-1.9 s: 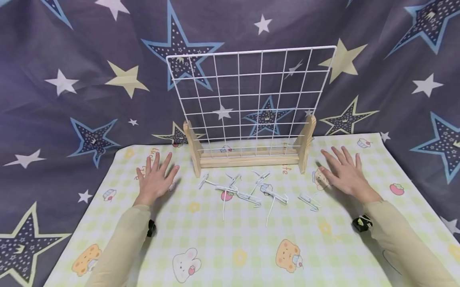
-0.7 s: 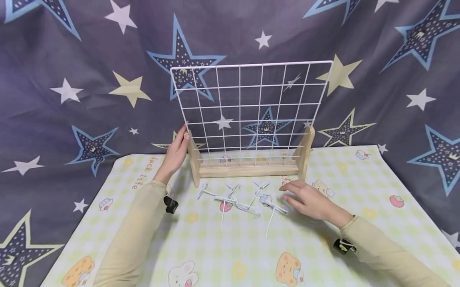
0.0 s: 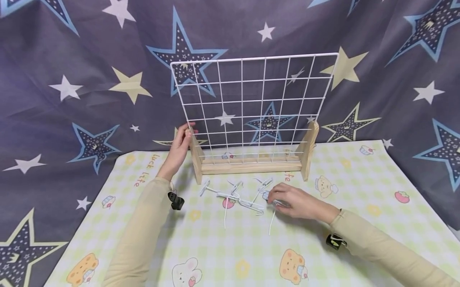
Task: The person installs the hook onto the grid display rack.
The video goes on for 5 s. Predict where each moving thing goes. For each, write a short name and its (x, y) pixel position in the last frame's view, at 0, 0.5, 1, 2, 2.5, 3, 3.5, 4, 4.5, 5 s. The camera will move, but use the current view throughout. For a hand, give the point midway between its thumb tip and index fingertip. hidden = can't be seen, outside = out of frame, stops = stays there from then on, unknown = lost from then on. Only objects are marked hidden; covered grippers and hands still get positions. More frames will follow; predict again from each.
white wire hook: (275, 207) (279, 205) (280, 204) (279, 201) (271, 200) (268, 191) (261, 166) (263, 153) (260, 138) (259, 127)
right hand: (266, 205) (270, 204) (274, 203) (272, 190) (275, 188) (276, 178) (278, 163) (273, 151) (268, 139) (266, 126)

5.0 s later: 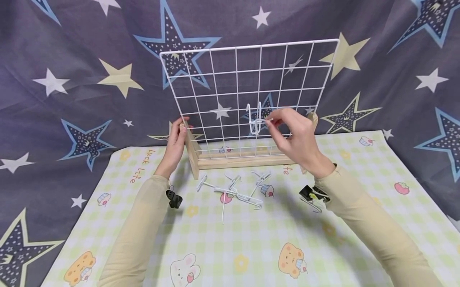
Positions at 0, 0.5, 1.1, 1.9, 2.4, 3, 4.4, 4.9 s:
white wire hook: (255, 120) (253, 109) (250, 96) (247, 105) stops
right hand: (262, 120) (257, 108) (251, 94) (243, 117) (243, 122) (253, 128) (279, 165) (290, 188)

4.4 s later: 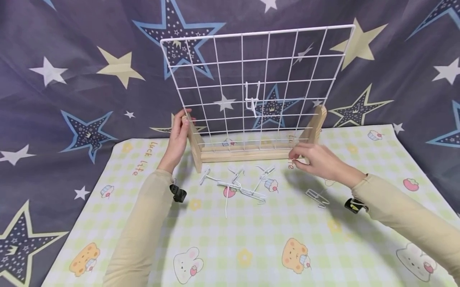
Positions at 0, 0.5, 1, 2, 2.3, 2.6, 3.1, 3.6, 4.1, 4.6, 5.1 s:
white wire hook: (318, 198) (318, 198) (318, 198) (307, 182) (309, 183) (305, 182) (295, 171) (295, 157) (296, 146) (291, 134) (281, 126)
right hand: (285, 160) (295, 184) (305, 190) (306, 178) (307, 180) (303, 180) (294, 170) (294, 158) (295, 148) (289, 135) (281, 128)

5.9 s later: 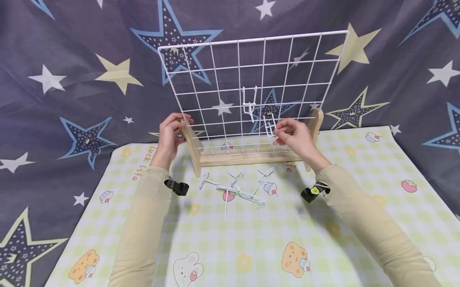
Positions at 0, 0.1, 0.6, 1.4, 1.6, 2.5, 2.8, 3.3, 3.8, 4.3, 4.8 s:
white wire hook: (265, 174) (265, 174) (265, 174) (265, 174) (265, 174) (263, 175) (260, 175) (264, 173) (265, 172) (266, 178) (269, 182)
right hand: (269, 130) (269, 132) (267, 138) (267, 154) (268, 158) (260, 184) (256, 185) (264, 172) (267, 164) (267, 171) (269, 179)

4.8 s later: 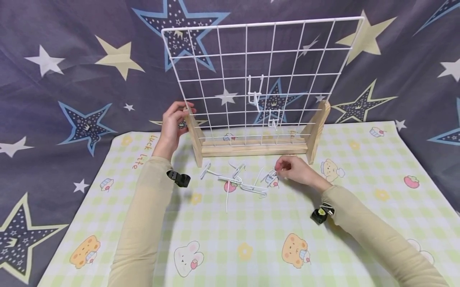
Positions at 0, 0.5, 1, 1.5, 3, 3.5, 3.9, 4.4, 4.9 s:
white wire hook: (272, 175) (270, 177) (272, 176) (281, 174) (285, 177) (288, 179) (288, 169) (286, 160) (284, 147)
right hand: (271, 172) (264, 173) (270, 174) (277, 172) (280, 173) (285, 176) (286, 168) (284, 160) (283, 148)

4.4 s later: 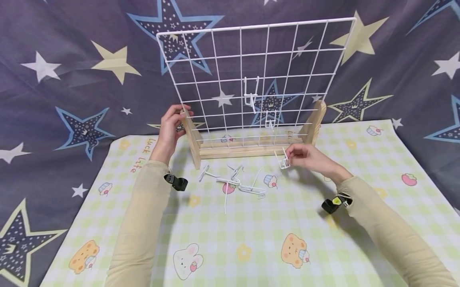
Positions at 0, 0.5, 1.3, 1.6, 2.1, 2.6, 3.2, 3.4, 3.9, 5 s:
white wire hook: (283, 160) (282, 148) (294, 130) (300, 119) (310, 106) (322, 89) (332, 70) (334, 63) (333, 60) (329, 67)
right hand: (281, 160) (281, 149) (292, 130) (298, 122) (310, 108) (321, 92) (329, 72) (331, 66) (330, 63) (301, 114)

